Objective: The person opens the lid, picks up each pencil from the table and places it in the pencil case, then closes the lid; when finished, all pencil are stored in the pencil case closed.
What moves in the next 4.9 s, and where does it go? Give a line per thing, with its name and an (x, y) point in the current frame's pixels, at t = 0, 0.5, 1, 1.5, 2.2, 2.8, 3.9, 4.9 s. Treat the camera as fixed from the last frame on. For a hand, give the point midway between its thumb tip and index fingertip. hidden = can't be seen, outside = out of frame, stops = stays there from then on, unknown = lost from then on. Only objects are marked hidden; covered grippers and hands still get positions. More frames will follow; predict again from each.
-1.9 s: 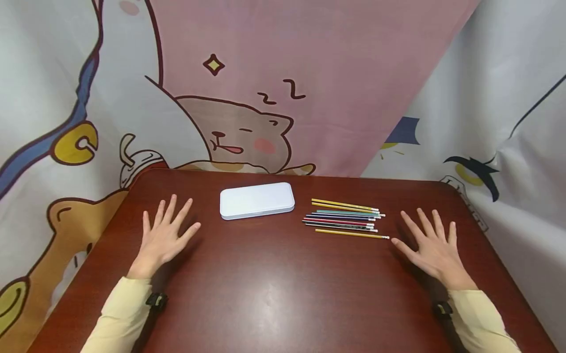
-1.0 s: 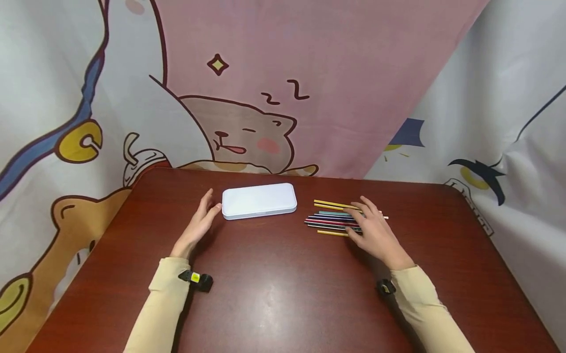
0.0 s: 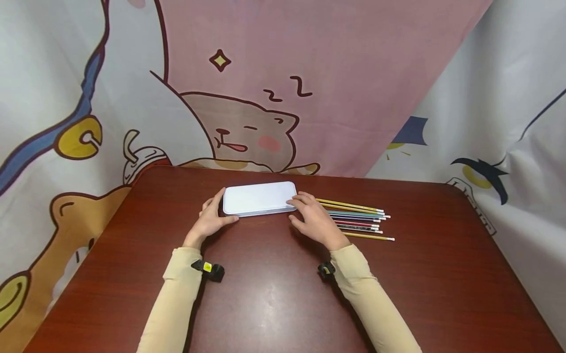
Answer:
right hand: (294, 210) (270, 209) (269, 209) (271, 207) (271, 205) (270, 204) (269, 205) (304, 187)

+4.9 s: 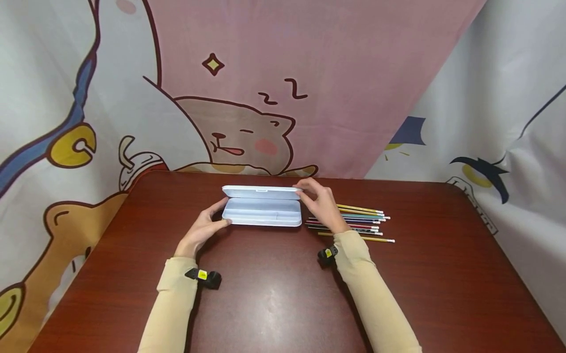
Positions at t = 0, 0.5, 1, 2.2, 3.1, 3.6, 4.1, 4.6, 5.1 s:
yellow pencil: (361, 237) (361, 237) (361, 237) (361, 237) (361, 237) (361, 237) (361, 237) (347, 236) (347, 237)
right hand: (302, 190) (304, 176) (306, 171) (313, 175) (356, 198) (368, 210) (378, 230) (388, 241) (391, 243)

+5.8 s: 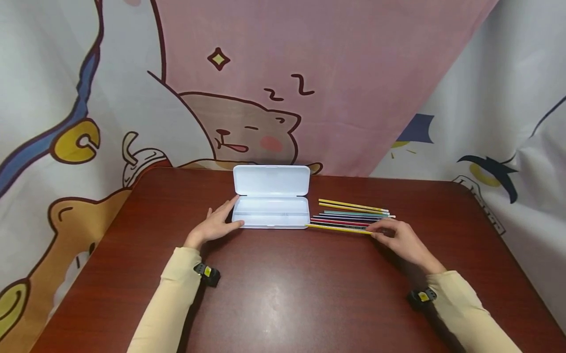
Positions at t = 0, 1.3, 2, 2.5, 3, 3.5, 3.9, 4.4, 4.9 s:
yellow pencil: (344, 229) (297, 209) (282, 206) (274, 209) stops
right hand: (376, 234) (329, 212) (311, 205) (302, 207) (302, 208) (328, 211) (346, 213) (368, 218) (385, 226)

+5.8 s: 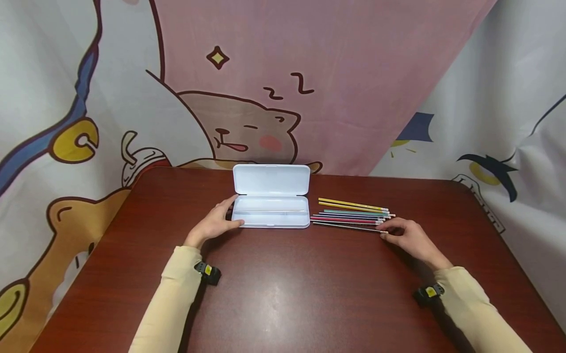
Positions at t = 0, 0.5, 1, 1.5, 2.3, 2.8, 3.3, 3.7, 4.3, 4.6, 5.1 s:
black striped pencil: (349, 227) (349, 228) (353, 226) (351, 220) (329, 204) (308, 204) (291, 202) (275, 205) (271, 207) stops
right hand: (387, 233) (387, 232) (392, 230) (390, 223) (366, 207) (344, 204) (325, 201) (308, 202) (303, 206) (305, 206) (320, 207)

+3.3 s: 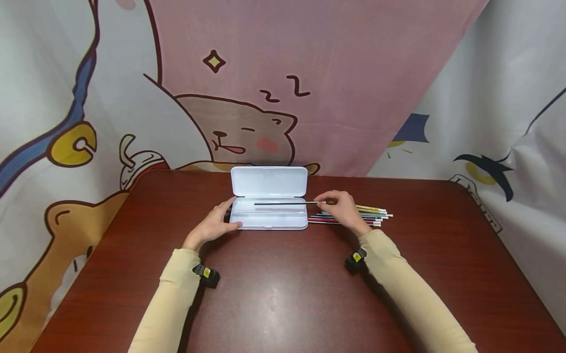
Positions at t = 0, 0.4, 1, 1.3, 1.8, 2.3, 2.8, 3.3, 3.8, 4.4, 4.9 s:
black striped pencil: (289, 203) (273, 206) (269, 209) stops
right hand: (323, 202) (306, 203) (300, 207) (302, 208) (318, 208) (345, 213) (368, 219) (375, 224) (375, 227) (376, 227) (373, 222)

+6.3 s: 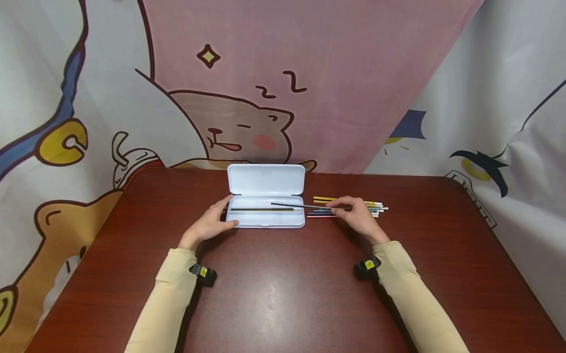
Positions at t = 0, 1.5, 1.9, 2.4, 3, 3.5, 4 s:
black and silver striped pencil: (306, 206) (266, 205) stops
right hand: (336, 208) (293, 204) (293, 205) (306, 205) (327, 208) (347, 211) (365, 213)

